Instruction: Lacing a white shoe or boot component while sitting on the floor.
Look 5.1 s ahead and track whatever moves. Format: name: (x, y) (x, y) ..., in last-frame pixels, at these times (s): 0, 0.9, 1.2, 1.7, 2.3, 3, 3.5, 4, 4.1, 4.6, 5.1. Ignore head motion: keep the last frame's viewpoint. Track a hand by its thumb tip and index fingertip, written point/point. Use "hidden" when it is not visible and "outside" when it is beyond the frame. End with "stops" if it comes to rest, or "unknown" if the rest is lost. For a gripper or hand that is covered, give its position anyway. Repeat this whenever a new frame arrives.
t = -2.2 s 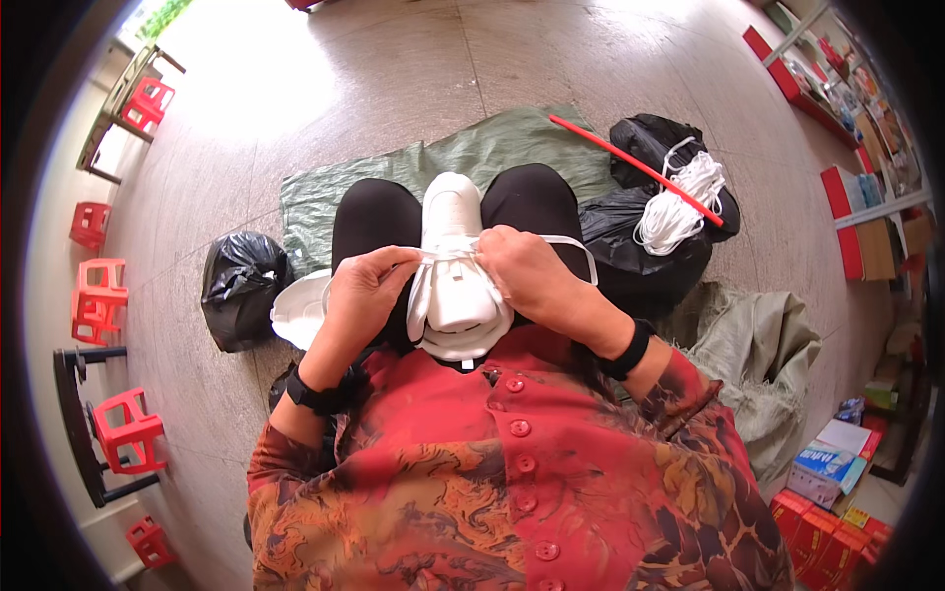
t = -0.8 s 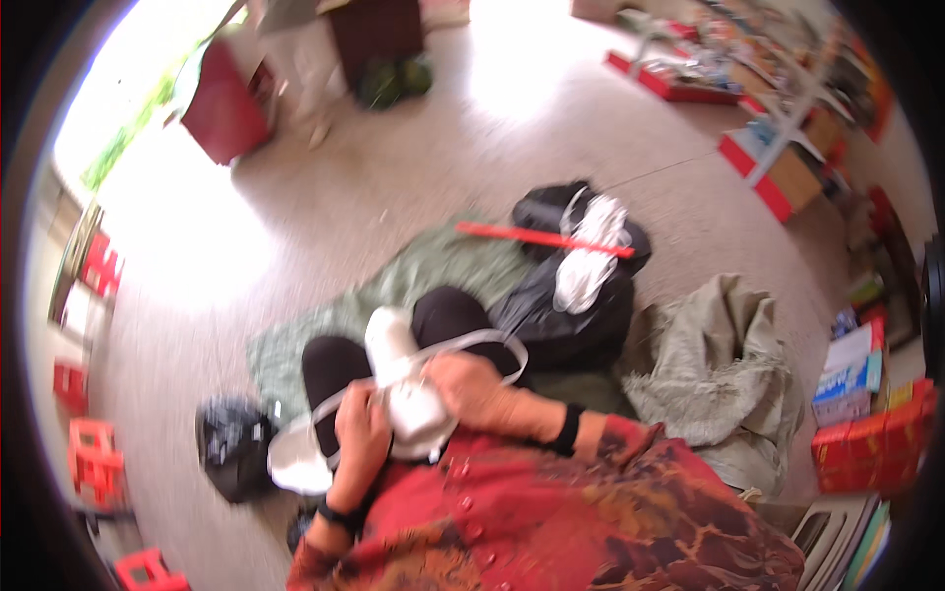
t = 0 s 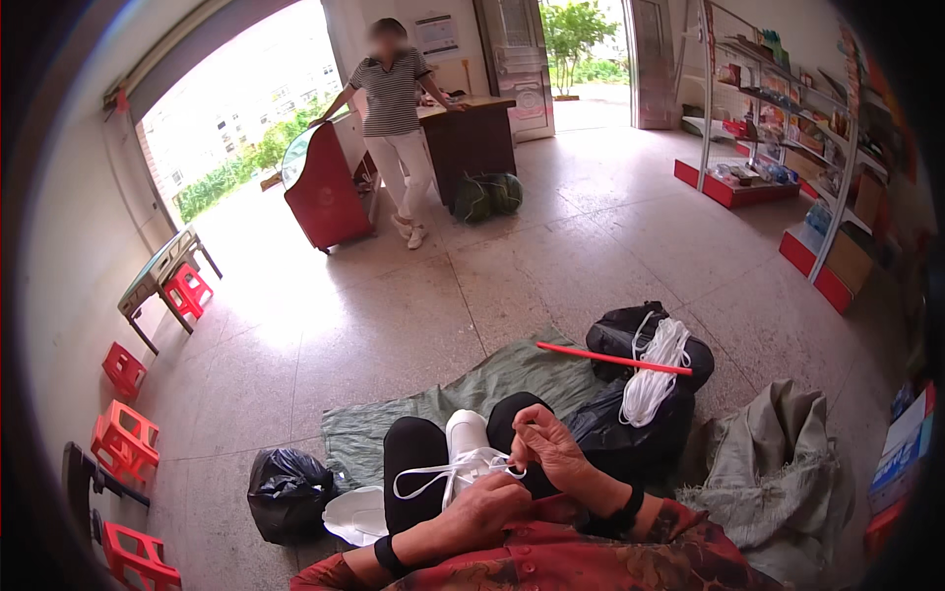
white shoe upper: (471, 458) (476, 475) stops
white shoelace: (467, 467) (487, 462) (488, 463) (488, 462) (473, 460) (461, 468) (459, 466) (458, 468) (465, 468) (462, 464) (479, 468)
left hand: (523, 511)/(527, 506) (463, 476)/(461, 477) (462, 477)/(463, 472) (463, 480)/(464, 466) (460, 438)/(459, 433) (441, 464)/(429, 449) (482, 478)/(474, 476) (395, 457)/(399, 467) (349, 475)/(351, 487) (451, 468)/(449, 455) (459, 466)/(449, 470)
right hand: (518, 432)/(514, 429) (527, 445)/(527, 448) (528, 447)/(527, 450) (525, 456)/(521, 453) (499, 475)/(494, 472) (486, 471)/(480, 460) (492, 471)/(487, 458) (478, 461)/(474, 452) (547, 417)/(543, 412) (472, 474)/(479, 463) (533, 416)/(529, 427)

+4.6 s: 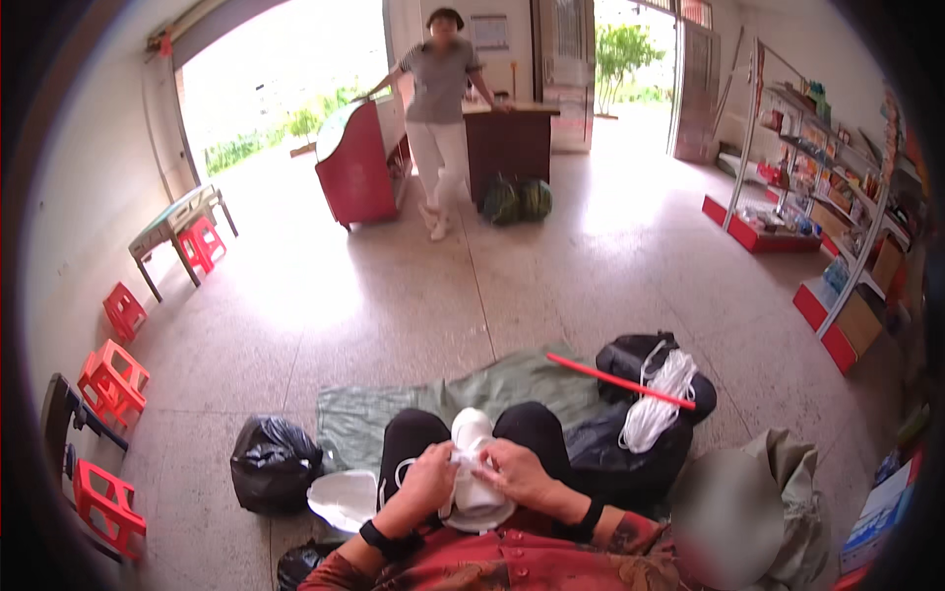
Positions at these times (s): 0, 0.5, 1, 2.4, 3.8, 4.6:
white shoelace: (467, 460) (484, 466) (493, 470) (481, 466) (487, 465) (479, 468)
left hand: (455, 462)/(455, 447) (463, 461)/(452, 463) (450, 467)/(449, 467) (465, 469)/(455, 469) (468, 440)/(495, 430) (425, 457)/(423, 484)
right hand: (477, 470)/(484, 461) (547, 423)/(542, 433) (660, 433)/(668, 450) (456, 422)/(447, 405) (459, 496)/(463, 491) (497, 450)/(501, 446)

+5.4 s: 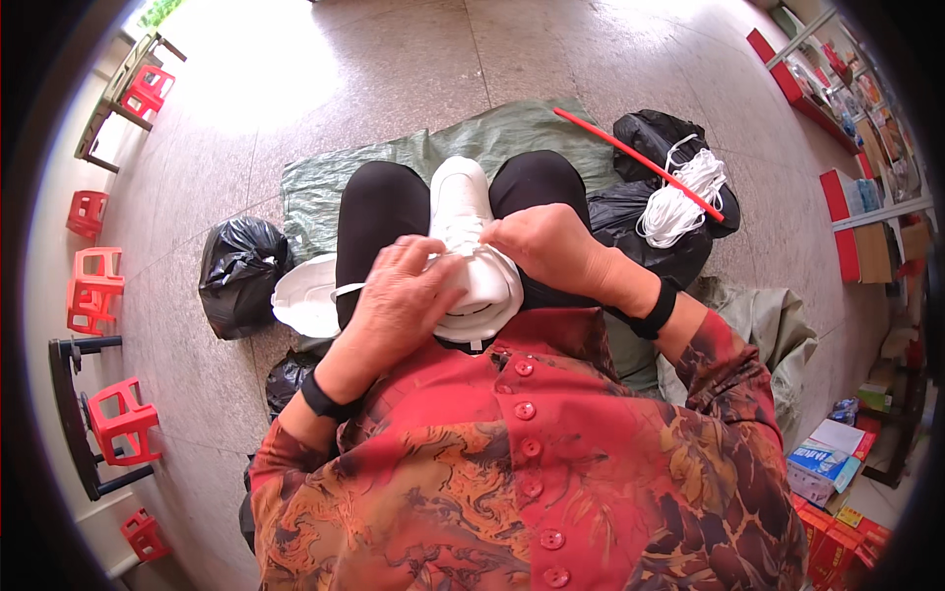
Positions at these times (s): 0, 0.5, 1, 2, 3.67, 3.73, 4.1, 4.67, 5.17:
right hand: (499, 244)/(488, 239) (511, 254)/(506, 249) (469, 243)/(489, 251) (509, 251)/(497, 252) (586, 165)/(577, 155) (586, 177)/(578, 167) (513, 245)/(507, 220) (491, 239)/(496, 249) (481, 233)/(493, 251)

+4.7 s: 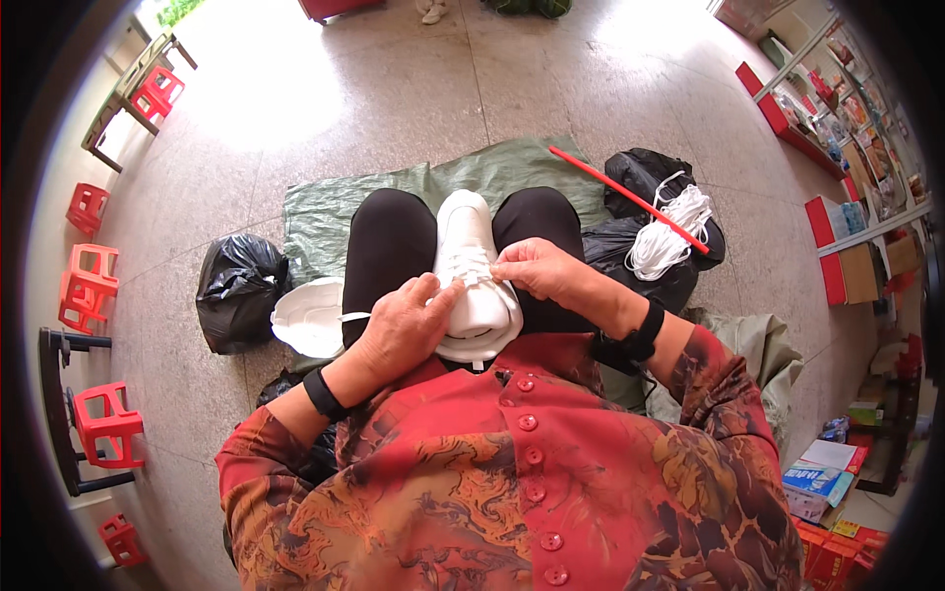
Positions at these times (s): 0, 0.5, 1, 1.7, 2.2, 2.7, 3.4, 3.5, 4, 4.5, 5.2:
left hand: (444, 312)/(462, 284) (441, 315)/(455, 286) (437, 320)/(452, 294) (442, 314)/(459, 279) (363, 282)/(353, 304) (239, 302)/(245, 310) (411, 298)/(414, 299) (422, 304)/(427, 301) (426, 286)/(427, 284) (434, 277)/(433, 275) (438, 293)/(439, 278)
right hand: (491, 271)/(495, 281) (482, 265)/(492, 283) (493, 273)/(500, 279) (523, 277)/(521, 275) (625, 221)/(616, 234) (691, 248)/(682, 240) (508, 277)/(511, 277) (506, 277)/(509, 277) (498, 278)/(498, 275) (503, 278)/(506, 277) (508, 293)/(513, 280)

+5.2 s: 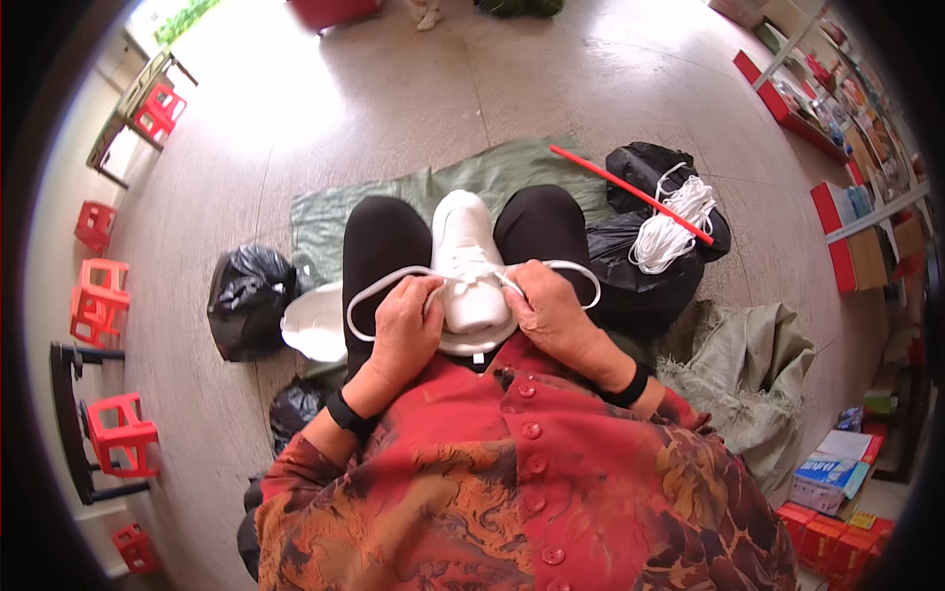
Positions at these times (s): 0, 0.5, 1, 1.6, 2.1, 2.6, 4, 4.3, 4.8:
white shoelace: (470, 269) (469, 280) (483, 292) (483, 287) (482, 293) (482, 287) (477, 282) (463, 286) (469, 285)
left hand: (439, 300)/(439, 286) (440, 311)/(447, 303) (473, 309)/(471, 296) (381, 270)/(388, 304) (450, 275)/(444, 291) (485, 287)/(490, 270) (305, 248)/(312, 278) (281, 263)/(281, 280) (423, 307)/(428, 300)
right hand: (507, 297)/(511, 283) (490, 303)/(489, 295) (459, 344)/(469, 341) (626, 257)/(629, 301) (652, 287)/(659, 322) (489, 348)/(476, 315) (631, 215)/(633, 183) (512, 295)/(515, 293) (519, 291)/(515, 288)

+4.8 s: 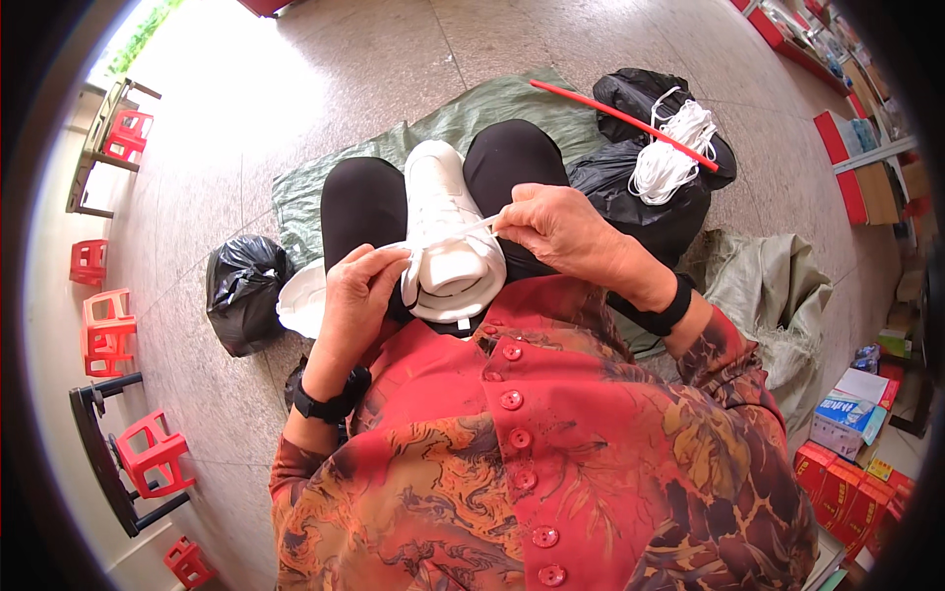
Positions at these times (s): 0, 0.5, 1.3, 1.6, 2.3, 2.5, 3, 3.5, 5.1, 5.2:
white shoe upper: (449, 233) (446, 236) (443, 236) (443, 234) (447, 230) (446, 231) (444, 254) (444, 254) (447, 232) (446, 232)
white shoelace: (447, 233) (444, 239) (443, 239) (442, 239) (446, 228) (444, 221) (429, 275) (442, 245) (440, 232) (440, 233)
left hand: (401, 265)/(405, 256) (398, 258)/(400, 257) (400, 265)/(404, 259) (408, 254)/(407, 257) (408, 269)/(411, 253) (423, 275)/(427, 263) (396, 278)/(399, 270) (439, 275)/(439, 289) (423, 201)/(416, 194) (420, 197)/(412, 189)
right hand: (504, 233)/(500, 230) (493, 234)/(490, 230) (494, 236)/(496, 237) (496, 237)/(496, 238) (498, 244)/(490, 229) (490, 257)/(480, 247) (464, 322)/(469, 319) (427, 232)/(437, 252) (459, 288)/(451, 273) (461, 289)/(453, 274)

